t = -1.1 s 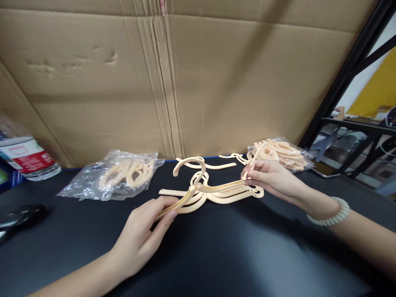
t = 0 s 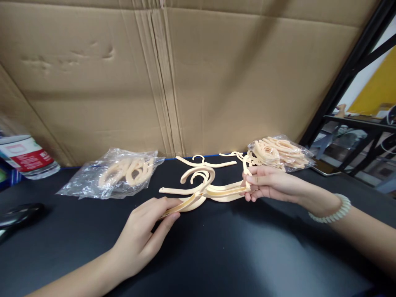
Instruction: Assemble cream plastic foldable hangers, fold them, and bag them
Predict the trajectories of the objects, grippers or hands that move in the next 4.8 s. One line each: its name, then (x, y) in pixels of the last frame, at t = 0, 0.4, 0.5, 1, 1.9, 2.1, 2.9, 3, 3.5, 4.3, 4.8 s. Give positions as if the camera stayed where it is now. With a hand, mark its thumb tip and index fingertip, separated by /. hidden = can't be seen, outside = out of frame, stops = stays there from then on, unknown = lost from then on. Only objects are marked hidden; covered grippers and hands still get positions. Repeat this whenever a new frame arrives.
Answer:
cream foldable hanger: (202, 191) (203, 192) (203, 192) (202, 191) (190, 180) (187, 178) (203, 218) (203, 217) (203, 203) (206, 196) (205, 195)
cream hanger end piece: (247, 171) (247, 171) (247, 171) (248, 165) (249, 162) (254, 160) (258, 189) stops
left hand: (174, 214)/(183, 206) (175, 215)/(183, 207) (175, 215)/(183, 207) (174, 214)/(182, 207) (176, 205)/(178, 199) (174, 204)/(177, 195) (178, 218)/(185, 215) (179, 224)/(187, 223) (179, 222)/(190, 227) (178, 223)/(194, 217) (179, 220)/(193, 214)
right hand: (244, 179)/(247, 184) (244, 181)/(250, 183) (244, 181)/(248, 184) (241, 177)/(249, 180) (239, 176)/(244, 178) (244, 172)/(248, 175) (243, 194)/(250, 198) (241, 231)/(247, 218) (236, 210)/(243, 208) (240, 198)/(242, 200) (237, 195)/(242, 201)

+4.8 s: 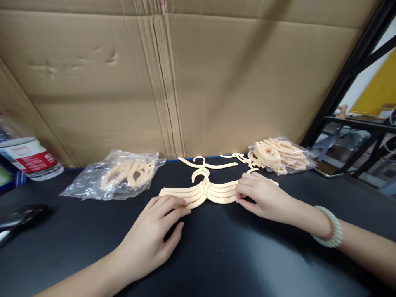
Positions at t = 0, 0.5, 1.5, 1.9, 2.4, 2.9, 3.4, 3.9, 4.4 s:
cream foldable hanger: (205, 165) (205, 165) (205, 165) (205, 165) (205, 165) (208, 163) (208, 150) (194, 174) (197, 179)
left hand: (180, 221)/(194, 216) (180, 222)/(195, 217) (180, 221)/(194, 220) (180, 221)/(193, 221) (182, 221)/(195, 221) (181, 221)/(195, 219) (168, 204)/(169, 182) (174, 207)/(182, 195) (177, 208)/(185, 196)
right hand: (238, 197)/(243, 203) (240, 197)/(240, 204) (243, 195)/(238, 202) (247, 169)/(243, 169) (242, 167)/(229, 163) (238, 168)/(237, 171) (250, 163)/(248, 166) (242, 184)/(238, 184) (258, 163)/(249, 164)

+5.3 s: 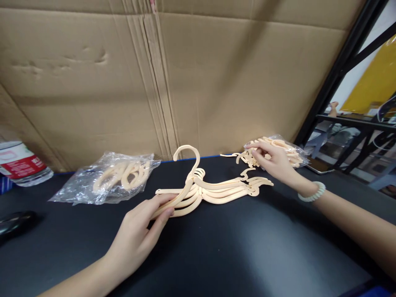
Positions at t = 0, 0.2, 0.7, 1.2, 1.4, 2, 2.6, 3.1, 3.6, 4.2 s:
cream foldable hanger: (192, 177) (191, 178) (190, 181) (190, 183) (193, 186) (194, 189) (195, 189) (189, 179) (184, 178) (194, 218)
cream hanger end piece: (246, 153) (243, 156) (240, 152) (247, 164) (245, 168) (242, 172) (241, 171) (243, 165) (252, 168) (267, 215)
left hand: (173, 210)/(179, 196) (172, 209)/(178, 198) (170, 210)/(174, 202) (169, 208)/(174, 202) (169, 211)/(175, 204) (169, 212)/(176, 205) (169, 212)/(176, 204) (169, 210)/(177, 199) (167, 207)/(172, 199) (171, 219)/(178, 217)
right hand: (252, 150)/(246, 150) (253, 149)/(248, 148) (240, 170)/(244, 163) (239, 172)/(241, 174) (239, 175)/(243, 178) (238, 181)/(242, 183) (237, 181)/(241, 183) (235, 176)/(243, 178) (254, 153)/(252, 162) (240, 175)/(246, 183)

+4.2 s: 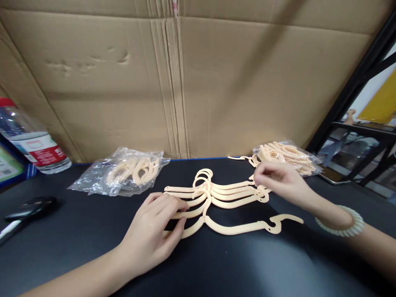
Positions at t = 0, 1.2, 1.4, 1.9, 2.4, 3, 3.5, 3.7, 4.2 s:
cream foldable hanger: (211, 201) (211, 193) (209, 188) (206, 180) (206, 180) (206, 180) (206, 180) (207, 180) (214, 177)
cream foldable hanger: (204, 217) (211, 197) (209, 193) (206, 184) (206, 184) (206, 184) (206, 184) (207, 184) (215, 181)
stack of cream hangers: (210, 191) (211, 184) (209, 180) (205, 172) (205, 172) (205, 172) (205, 172) (206, 172) (213, 170)
cream hanger end piece: (280, 221) (273, 191) (268, 186) (256, 182) (256, 182) (256, 182) (260, 180) (262, 179) (265, 175)
left hand: (181, 216)/(188, 214) (185, 224)/(199, 215) (186, 221)/(198, 209) (185, 220)/(195, 201) (184, 220)/(196, 202) (184, 220)/(195, 203) (184, 219)/(196, 203) (186, 219)/(197, 201) (187, 218)/(191, 195)
right hand: (252, 178)/(257, 186) (233, 204)/(226, 182) (230, 198)/(224, 178) (245, 166)/(234, 162) (265, 167)/(251, 165) (242, 160)/(238, 160) (224, 179)/(222, 164) (221, 197)/(220, 173) (228, 187)/(226, 170)

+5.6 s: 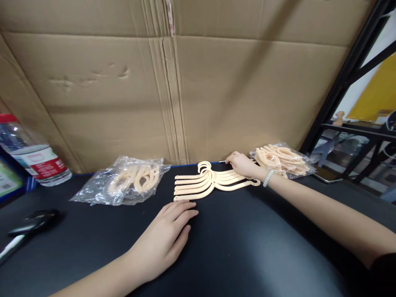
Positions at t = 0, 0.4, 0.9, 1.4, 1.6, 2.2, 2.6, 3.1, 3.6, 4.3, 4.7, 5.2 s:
cream foldable hanger: (214, 186) (214, 186) (214, 186) (215, 187) (215, 189) (228, 181) (238, 184) (240, 188) (240, 190) (237, 200) (235, 196) (239, 177)
cream hanger end piece: (257, 181) (257, 181) (257, 181) (261, 179) (262, 181) (270, 188) (268, 185) (266, 184) (266, 184) (268, 189) (271, 192) (281, 194)
cream hanger end piece: (228, 162) (228, 157) (200, 215) (179, 196) (168, 197) (160, 202) (164, 200) (166, 200) (168, 200) (165, 201) (162, 202) (166, 209)
left hand: (186, 225)/(200, 216) (187, 229)/(202, 220) (206, 232)/(205, 226) (185, 203)/(183, 216) (185, 203)/(178, 211) (183, 204)/(179, 206) (183, 206)/(177, 209) (185, 210)/(181, 212) (186, 209)/(182, 213) (186, 213)/(174, 215) (187, 211)/(174, 214) (192, 217)/(184, 227)
right hand: (233, 162)/(226, 165) (232, 158)/(224, 154) (217, 227)/(198, 205) (230, 191)/(228, 191) (229, 193)/(232, 195) (233, 187)/(233, 190) (239, 187)/(236, 191) (239, 191)/(233, 194) (238, 193)/(232, 194) (236, 201)/(229, 206) (236, 199)/(232, 203) (240, 180)/(240, 178)

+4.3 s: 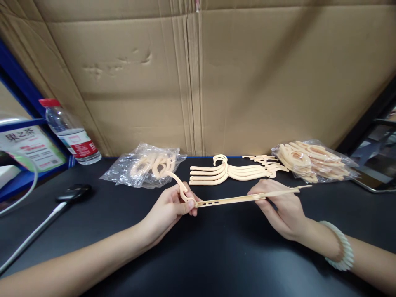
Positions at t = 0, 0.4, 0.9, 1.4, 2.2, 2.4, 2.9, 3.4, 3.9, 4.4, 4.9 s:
cream foldable hanger: (260, 196) (257, 192) (263, 172) (238, 200) (237, 196) stops
cream hanger end piece: (301, 188) (304, 192) (316, 197) (303, 196) (299, 194) (292, 187) (286, 182) stops
cream hanger end piece: (182, 188) (179, 188) (183, 196) (174, 210) (172, 206) (171, 206) (172, 205) (176, 196) (173, 195) stops
left hand: (203, 202)/(191, 203) (203, 200)/(190, 201) (208, 208)/(200, 216) (216, 257)/(215, 266) (209, 241)/(220, 235) (208, 239)/(219, 232) (209, 239)/(221, 231) (208, 239)/(218, 227) (210, 243)/(224, 238) (209, 242)/(224, 236) (209, 245)/(225, 240)
right hand: (258, 197)/(249, 201) (258, 195)/(253, 199) (264, 175)/(263, 173) (244, 198)/(247, 202) (241, 198)/(242, 200) (240, 198)/(241, 199) (244, 198)/(241, 200) (244, 195)/(240, 198) (244, 195)/(241, 198) (259, 169)/(255, 170) (247, 155)/(245, 159)

